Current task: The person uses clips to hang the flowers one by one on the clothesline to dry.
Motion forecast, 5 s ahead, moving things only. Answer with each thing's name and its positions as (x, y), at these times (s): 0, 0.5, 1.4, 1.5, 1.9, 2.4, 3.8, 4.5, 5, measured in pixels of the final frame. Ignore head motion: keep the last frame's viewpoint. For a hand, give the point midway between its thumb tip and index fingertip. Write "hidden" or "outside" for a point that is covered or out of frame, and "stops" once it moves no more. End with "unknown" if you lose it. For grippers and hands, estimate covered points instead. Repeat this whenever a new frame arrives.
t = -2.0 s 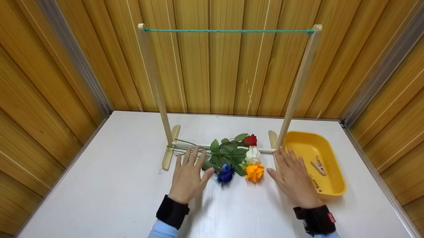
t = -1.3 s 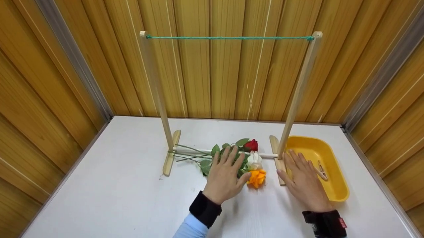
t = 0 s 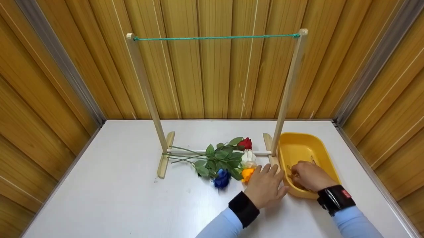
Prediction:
beige clothes clip: (290, 171) (291, 172) (258, 154) (256, 155) (249, 160) (247, 163) (257, 159) (259, 158) (260, 157)
left hand: (290, 180) (287, 179) (260, 162) (256, 161) (251, 166) (252, 170) (232, 167) (224, 166) (222, 168)
right hand: (296, 180) (296, 180) (266, 164) (262, 164) (252, 168) (254, 168) (257, 164) unknown

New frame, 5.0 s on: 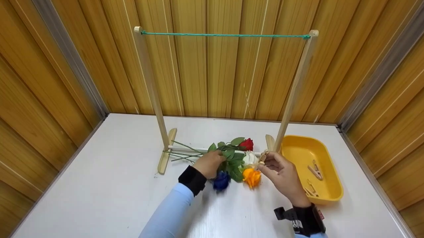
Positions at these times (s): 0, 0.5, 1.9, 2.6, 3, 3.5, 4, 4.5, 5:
orange rose: (251, 177) (250, 175) (248, 172) (261, 166) (273, 182) (280, 197) (277, 201) (274, 195) (274, 195)
beige clothes clip: (262, 159) (262, 159) (264, 159) (273, 154) stops
left hand: (223, 167) (222, 167) (221, 151) (226, 160) (233, 177) (238, 192) (238, 195) (237, 194) (224, 181)
right hand: (263, 165) (263, 165) (263, 165) (273, 161) stops

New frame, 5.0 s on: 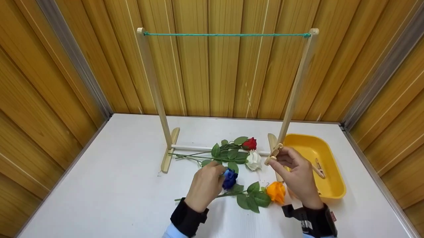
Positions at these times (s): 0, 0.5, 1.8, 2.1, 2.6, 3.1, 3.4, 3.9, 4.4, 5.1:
orange rose: (276, 193) (276, 193) (277, 196) (278, 195) (278, 196) (275, 196) (274, 198) (272, 196) (262, 195) (247, 179)
beige clothes clip: (274, 154) (274, 154) (274, 154) (274, 154) (275, 154) (275, 153) (275, 153) (277, 153) (279, 153) (290, 114)
left hand: (227, 179) (213, 184) (214, 191) (215, 189) (216, 179) (223, 169) (228, 161) (233, 147) (245, 137) (263, 119)
right hand: (274, 159) (274, 159) (274, 159) (274, 160) (274, 160) (275, 160) (276, 160) (277, 160) (280, 157) (292, 119)

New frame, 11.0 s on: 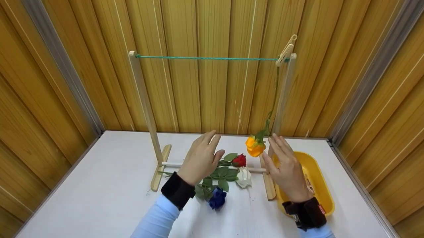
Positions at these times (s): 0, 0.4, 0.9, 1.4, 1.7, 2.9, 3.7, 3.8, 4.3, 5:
beige clothes clip: hidden hidden hidden hidden hidden hidden (298, 197) (297, 196) (291, 179) (264, 180)
left hand: (225, 145) (220, 162) (223, 174) (230, 179) (240, 183) (265, 193) (261, 192) stops
right hand: (270, 148) (267, 165) (267, 174) (272, 175) (283, 174) (300, 199) (301, 203) (301, 198) (292, 180) (266, 182)

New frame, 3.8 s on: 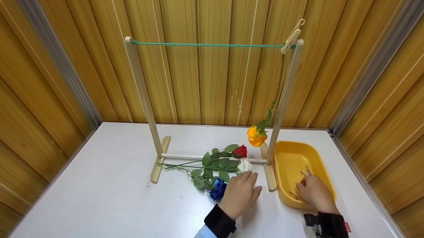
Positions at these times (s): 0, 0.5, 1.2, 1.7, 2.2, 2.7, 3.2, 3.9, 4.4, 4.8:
blue rose: (217, 189) (217, 189) (217, 189) (217, 189) (217, 189) (218, 189) (221, 175) (238, 186) (246, 189) (247, 188)
beige clothes clip: (299, 187) (293, 170) (266, 171) (266, 172) (267, 171) (268, 170) (268, 171) (268, 170) (265, 170) (263, 166)
left hand: (262, 182) (261, 180) (263, 183) (236, 176) (209, 184) (211, 185) (214, 175) (228, 187) (236, 190) (219, 183)
right hand: (302, 188) (294, 171) (268, 173) (267, 176) (268, 174) (268, 173) (269, 174) (269, 173) (267, 174) (265, 171)

